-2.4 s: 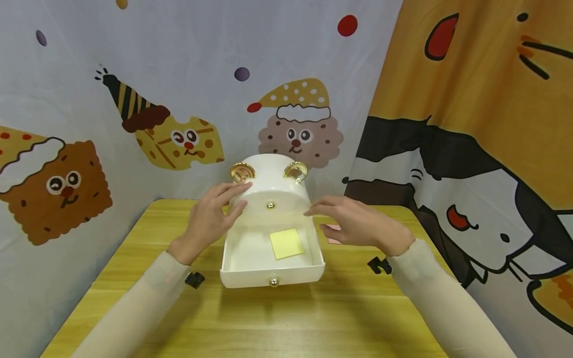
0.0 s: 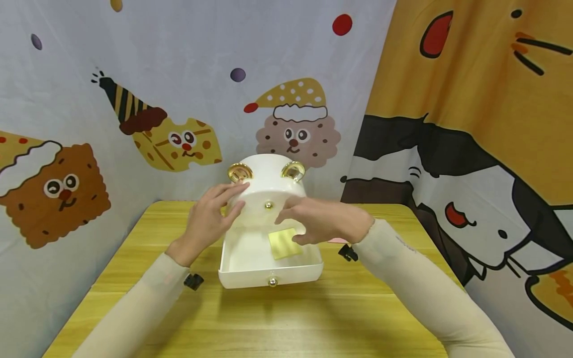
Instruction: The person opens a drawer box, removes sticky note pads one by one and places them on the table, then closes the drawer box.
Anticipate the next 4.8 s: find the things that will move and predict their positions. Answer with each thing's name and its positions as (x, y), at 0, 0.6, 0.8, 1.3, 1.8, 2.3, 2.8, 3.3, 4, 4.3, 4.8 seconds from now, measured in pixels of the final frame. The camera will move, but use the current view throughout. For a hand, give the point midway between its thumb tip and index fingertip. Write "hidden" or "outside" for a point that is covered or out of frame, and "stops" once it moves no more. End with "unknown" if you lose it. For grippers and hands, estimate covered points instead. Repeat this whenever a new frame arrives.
right hand: (286, 235) (282, 240) (279, 240) (273, 241) (270, 245) (268, 248) (272, 250) stops

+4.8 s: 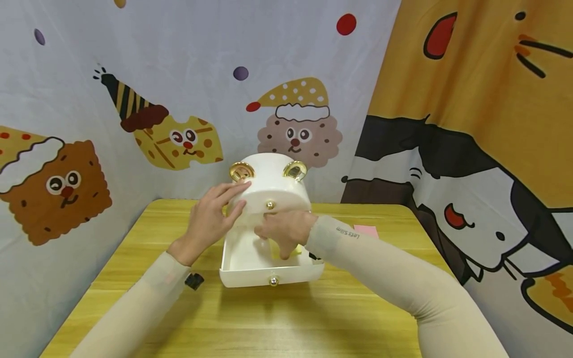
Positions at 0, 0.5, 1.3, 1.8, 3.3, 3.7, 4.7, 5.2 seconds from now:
yellow sticky note pad: (286, 246) (283, 246) (283, 246) (278, 242) (281, 239) (283, 237) (284, 235) (289, 233)
right hand: (277, 249) (277, 252) (276, 250) (270, 245) (273, 239) (274, 239) (276, 237) (280, 236)

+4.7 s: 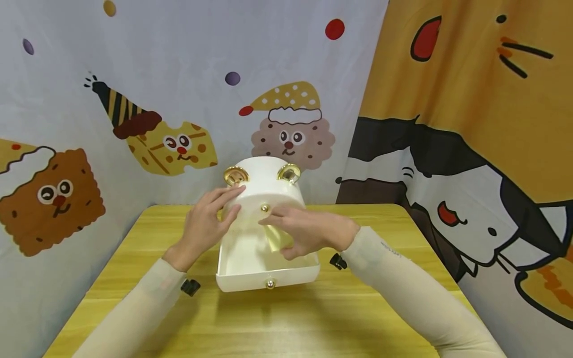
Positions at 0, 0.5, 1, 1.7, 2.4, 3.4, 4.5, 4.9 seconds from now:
yellow sticky note pad: (279, 238) (283, 235) (287, 233) (301, 232) (312, 230) (325, 229) (332, 232) (334, 235)
right hand: (271, 240) (275, 238) (280, 235) (295, 234) (305, 233) (319, 231) (326, 235) (329, 236)

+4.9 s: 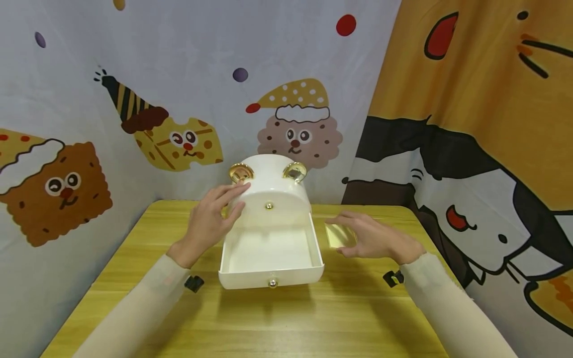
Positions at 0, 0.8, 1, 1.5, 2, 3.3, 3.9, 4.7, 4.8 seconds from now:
yellow sticky note pad: (339, 236) (346, 239) (347, 240) (348, 242) (347, 246) (346, 249) (344, 254) stops
right hand: (333, 237) (340, 241) (341, 242) (342, 245) (342, 248) (341, 253) (339, 256) (336, 261) (336, 260)

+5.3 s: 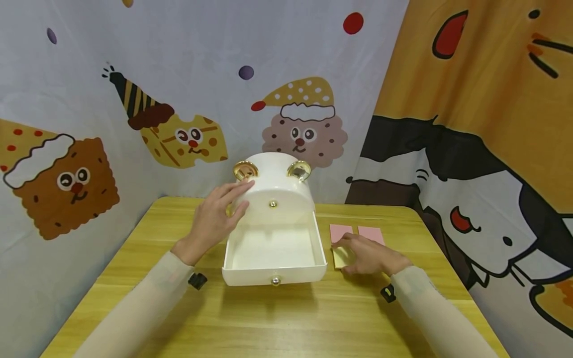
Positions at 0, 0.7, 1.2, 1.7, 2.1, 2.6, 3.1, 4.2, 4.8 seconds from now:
right hand: (340, 260) (339, 261) (339, 260) (338, 253) (336, 253) (339, 262) (333, 270) (306, 286) (289, 290)

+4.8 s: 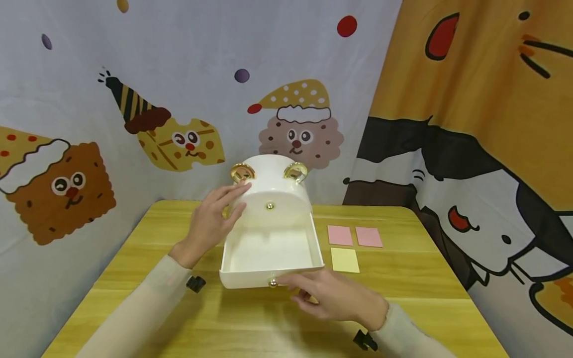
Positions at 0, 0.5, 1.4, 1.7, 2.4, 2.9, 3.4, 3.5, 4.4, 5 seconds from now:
white drawer with gold knob: (272, 257) (272, 257) (272, 257) (272, 257) (272, 257) (272, 257) (272, 257) (272, 257) (268, 236) (267, 231)
right hand: (287, 293) (281, 293) (273, 289) (274, 287) (274, 286) (274, 275) (275, 265) (275, 263) (274, 250) (272, 242)

